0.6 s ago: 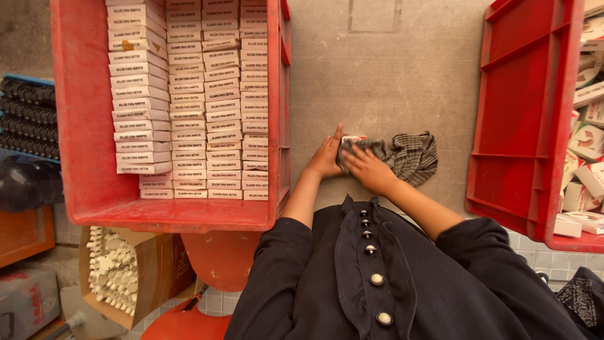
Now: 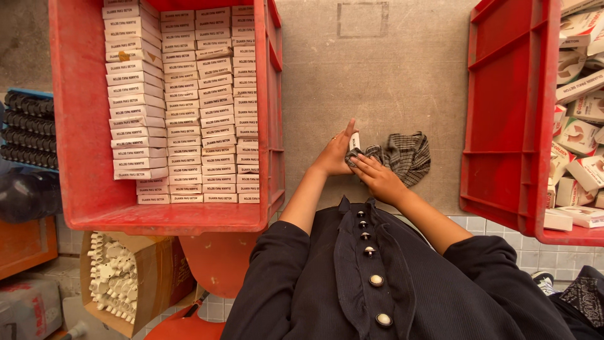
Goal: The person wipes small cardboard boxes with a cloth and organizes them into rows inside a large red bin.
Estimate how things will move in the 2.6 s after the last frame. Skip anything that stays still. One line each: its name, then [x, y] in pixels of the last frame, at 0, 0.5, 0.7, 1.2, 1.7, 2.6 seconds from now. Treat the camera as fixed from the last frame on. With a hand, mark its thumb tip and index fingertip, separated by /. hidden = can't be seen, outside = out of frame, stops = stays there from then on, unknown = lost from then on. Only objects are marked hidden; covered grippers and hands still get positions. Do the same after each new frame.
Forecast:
right hand: [367, 174]/[350, 167] [373, 180]/[353, 173] [374, 155]/[349, 150] [374, 164]/[350, 160] [380, 175]/[361, 172] [379, 188]/[348, 171]

